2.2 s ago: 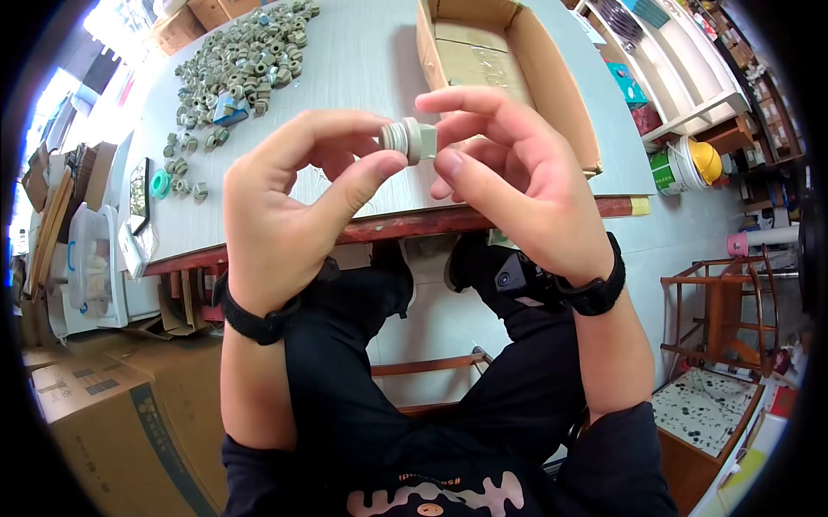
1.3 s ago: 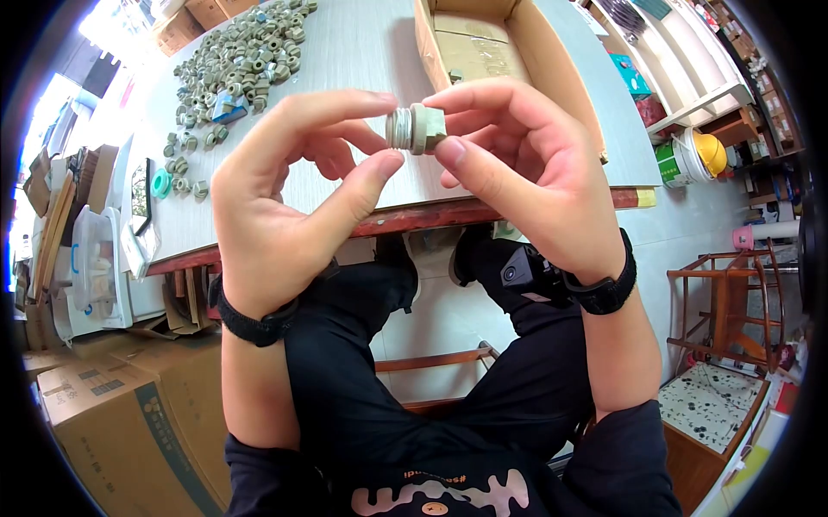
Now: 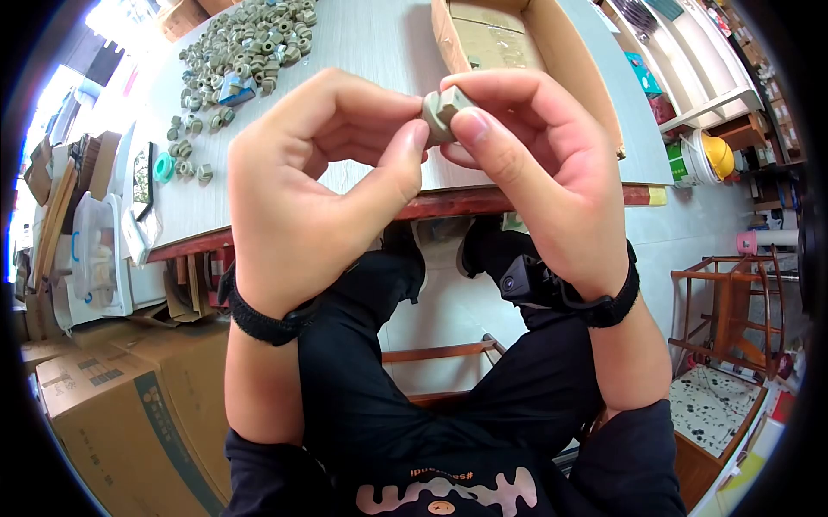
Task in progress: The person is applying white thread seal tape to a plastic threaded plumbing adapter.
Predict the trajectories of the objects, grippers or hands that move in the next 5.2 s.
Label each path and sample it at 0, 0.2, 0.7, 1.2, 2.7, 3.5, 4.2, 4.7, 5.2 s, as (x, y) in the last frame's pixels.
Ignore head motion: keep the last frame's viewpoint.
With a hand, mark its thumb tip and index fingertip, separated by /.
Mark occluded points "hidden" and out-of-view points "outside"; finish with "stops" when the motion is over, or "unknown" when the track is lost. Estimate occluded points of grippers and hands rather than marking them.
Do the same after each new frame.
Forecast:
grey-green threaded plastic adapter: (444, 114) (440, 117) (443, 113) (429, 116) (418, 126) (411, 122) (428, 117) (421, 144) (424, 133)
left hand: (408, 127)/(410, 111) (404, 126)/(409, 121) (411, 120)/(414, 113) (398, 114)/(400, 107) (386, 117)/(396, 104) (372, 128)/(369, 119) (383, 128)/(391, 114) (377, 132)/(380, 118) (389, 135)/(396, 102)
right hand: (473, 122)/(452, 87) (467, 127)/(445, 95) (478, 114)/(450, 89) (461, 127)/(440, 91) (456, 135)/(429, 97) (450, 121)/(418, 89) (468, 116)/(427, 83) (445, 161)/(426, 84) (451, 159)/(424, 89)

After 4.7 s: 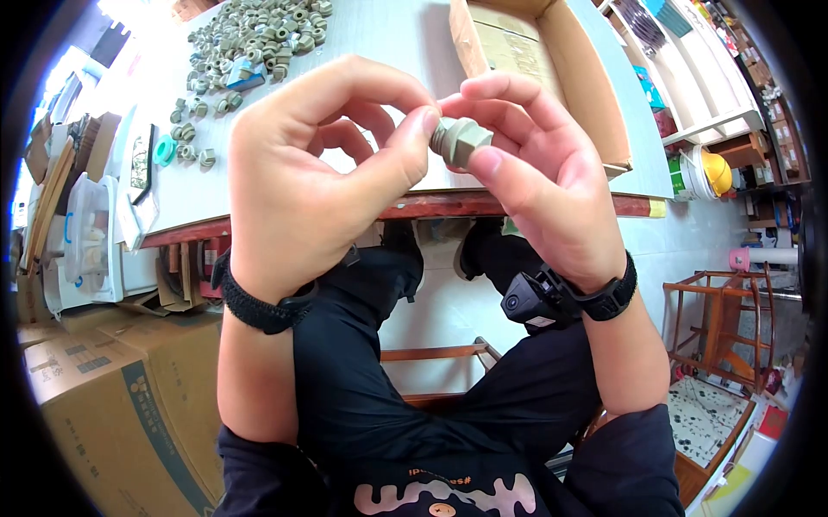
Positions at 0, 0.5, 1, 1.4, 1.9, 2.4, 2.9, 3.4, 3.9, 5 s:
grey-green threaded plastic adapter: (461, 140) (466, 129) (458, 135) (460, 145) (465, 139) (455, 127) (450, 133) (447, 133) (439, 144) (471, 122)
strip of white thread seal tape: hidden (429, 109) (437, 119) (444, 127) (439, 103) (429, 99) (420, 91) (420, 92) (412, 88) (366, 74)
left hand: (416, 123)/(421, 109) (432, 127)/(442, 95) (440, 115)/(430, 110) (432, 111)/(426, 110) (425, 131)/(450, 96) (426, 108)/(428, 104) (417, 95)/(416, 89) (416, 94)/(416, 86) (405, 87)/(409, 80) (369, 61)/(379, 49)
right hand: (486, 159)/(466, 81) (492, 158)/(464, 85) (485, 139)/(457, 94) (465, 172)/(442, 105) (472, 172)/(472, 84) (488, 122)/(429, 117) (457, 175)/(438, 106) (462, 155)/(442, 92) (459, 166)/(438, 116) (507, 128)/(475, 84)

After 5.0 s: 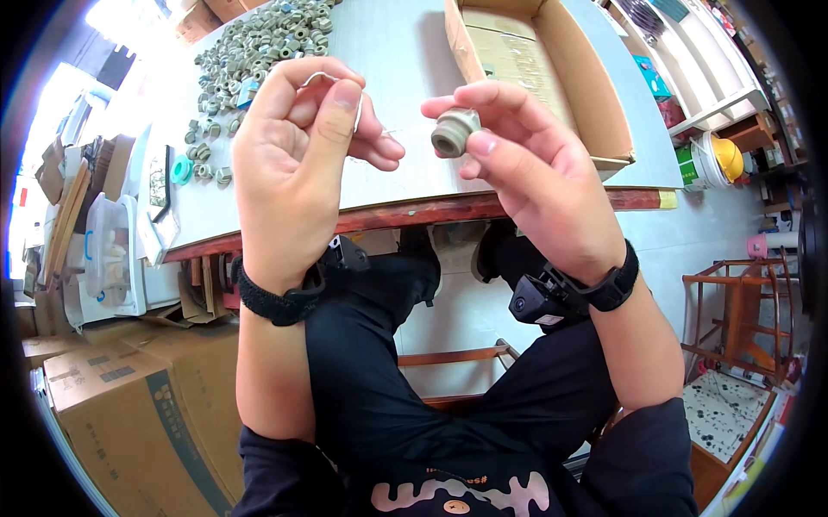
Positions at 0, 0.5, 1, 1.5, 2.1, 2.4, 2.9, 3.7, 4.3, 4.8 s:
grey-green threaded plastic adapter: (454, 132) (491, 81) (472, 98) (437, 142) (465, 117) (461, 140) (459, 139) (462, 137) (469, 123) (467, 126)
strip of white thread seal tape: (352, 98) (376, 100) (414, 130) (413, 108) (385, 123) (409, 111) (422, 142) (368, 151) (395, 141) (391, 143)
left hand: (352, 88)/(363, 73) (379, 99)/(389, 88) (444, 138)/(439, 132) (392, 101)/(404, 87) (384, 96)/(391, 76) (420, 121)/(426, 95) (427, 130)/(430, 103) (430, 124)/(427, 116) (377, 98)/(394, 90) (413, 116)/(417, 103)
right hand: (487, 134)/(456, 95) (531, 98)/(495, 62) (492, 119)/(482, 83) (443, 163)/(441, 125) (506, 117)/(463, 84) (502, 132)/(457, 101) (499, 134)/(453, 115) (506, 128)/(453, 116) (506, 123)/(465, 100) (502, 125)/(457, 102)

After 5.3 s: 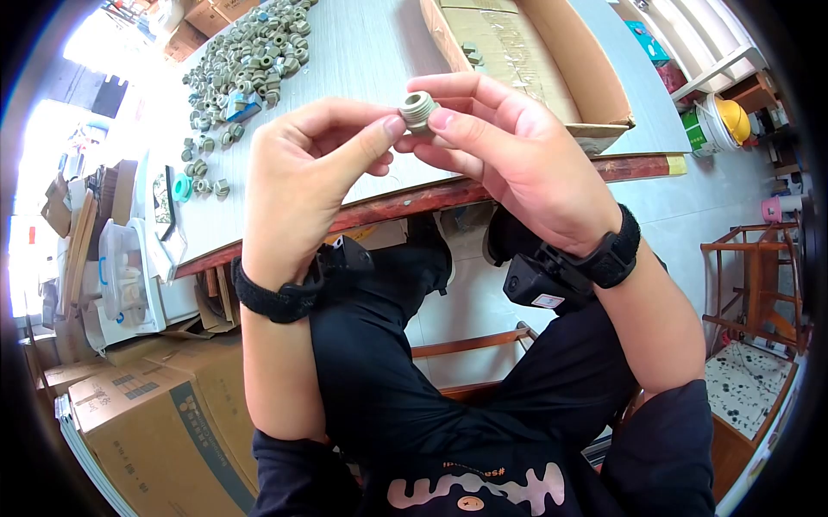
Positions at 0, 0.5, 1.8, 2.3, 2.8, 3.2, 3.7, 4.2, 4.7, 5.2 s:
grey-green threaded plastic adapter: (418, 112) (409, 117) (447, 85) (451, 77) (463, 86) (481, 79) (435, 52) (445, 37) (485, 21) (488, 37)
left hand: (396, 122)/(399, 117) (390, 124)/(389, 136) (336, 118)/(337, 101) (328, 112)/(320, 118) (428, 78)/(426, 66) (522, 57)/(506, 54) (406, 28)/(409, 42) (307, 105)/(300, 90) (312, 105)/(305, 89) (305, 82)/(316, 75)
right hand: (445, 115)/(414, 90) (429, 117)/(405, 99) (479, 96)/(452, 65) (489, 95)/(468, 54) (494, 105)/(476, 57) (540, 91)/(525, 49) (493, 60)/(487, 35) (481, 43)/(479, 24) (523, 16)/(508, 12) (519, 46)/(508, 25)

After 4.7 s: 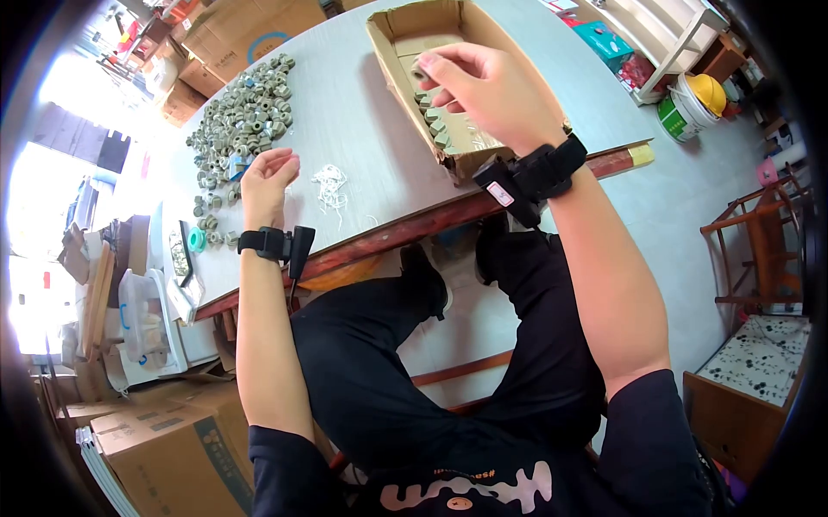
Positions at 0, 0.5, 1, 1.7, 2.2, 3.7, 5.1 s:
grey-green threaded plastic adapter: (422, 71) (430, 84) (419, 89) (421, 99) (421, 99) (416, 42) (419, 93)
left hand: (297, 166)/(290, 153) (287, 149)/(296, 141) (268, 149)/(283, 141) (254, 153)/(277, 148) (260, 162)/(272, 155) (418, 29)/(411, 39) (415, 58)/(399, 78)
right hand: (420, 74)/(420, 68) (430, 96)/(425, 78) (416, 100)/(414, 87) (299, 207)/(302, 198) (323, 171)/(325, 171) (422, 30)/(417, 26) (418, 81)/(427, 85)

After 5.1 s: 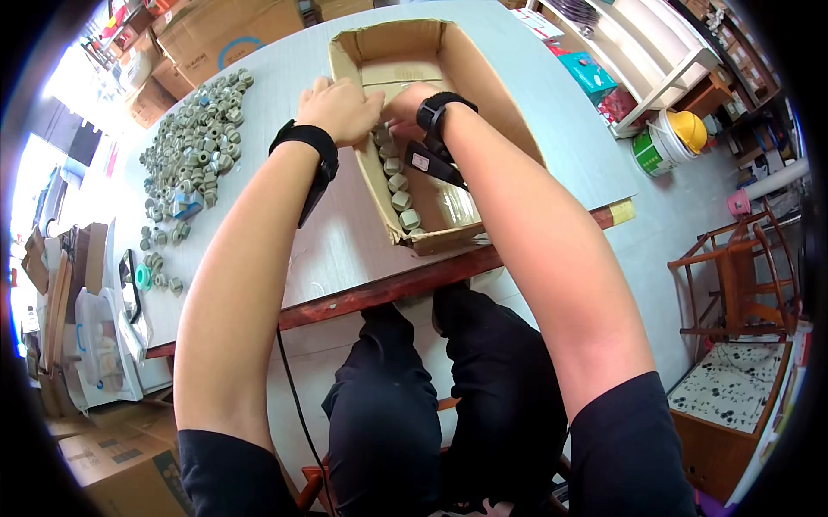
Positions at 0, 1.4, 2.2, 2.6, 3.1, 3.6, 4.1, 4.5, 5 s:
grey-green threaded plastic adapter: (382, 131) (362, 136) stops
grey-green threaded plastic adapter: hidden hidden (153, 294) (137, 293) (148, 296) (153, 335) (155, 338) (164, 346) (146, 337)
left hand: (380, 94)/(360, 115) (164, 295)/(167, 292) (157, 289)/(155, 275) (163, 265)/(164, 248) (204, 238)/(200, 205) (204, 263)/(201, 240) (205, 263)/(203, 242) (217, 273)/(215, 246) (178, 258)/(186, 251)
right hand: (382, 119)/(391, 125) (247, 223)/(254, 222) (210, 244)/(209, 245) (187, 263)/(182, 238) (214, 231)/(223, 215) (215, 252)/(223, 239) (218, 264)/(223, 248) (218, 241)/(225, 230) (194, 258)/(196, 255)

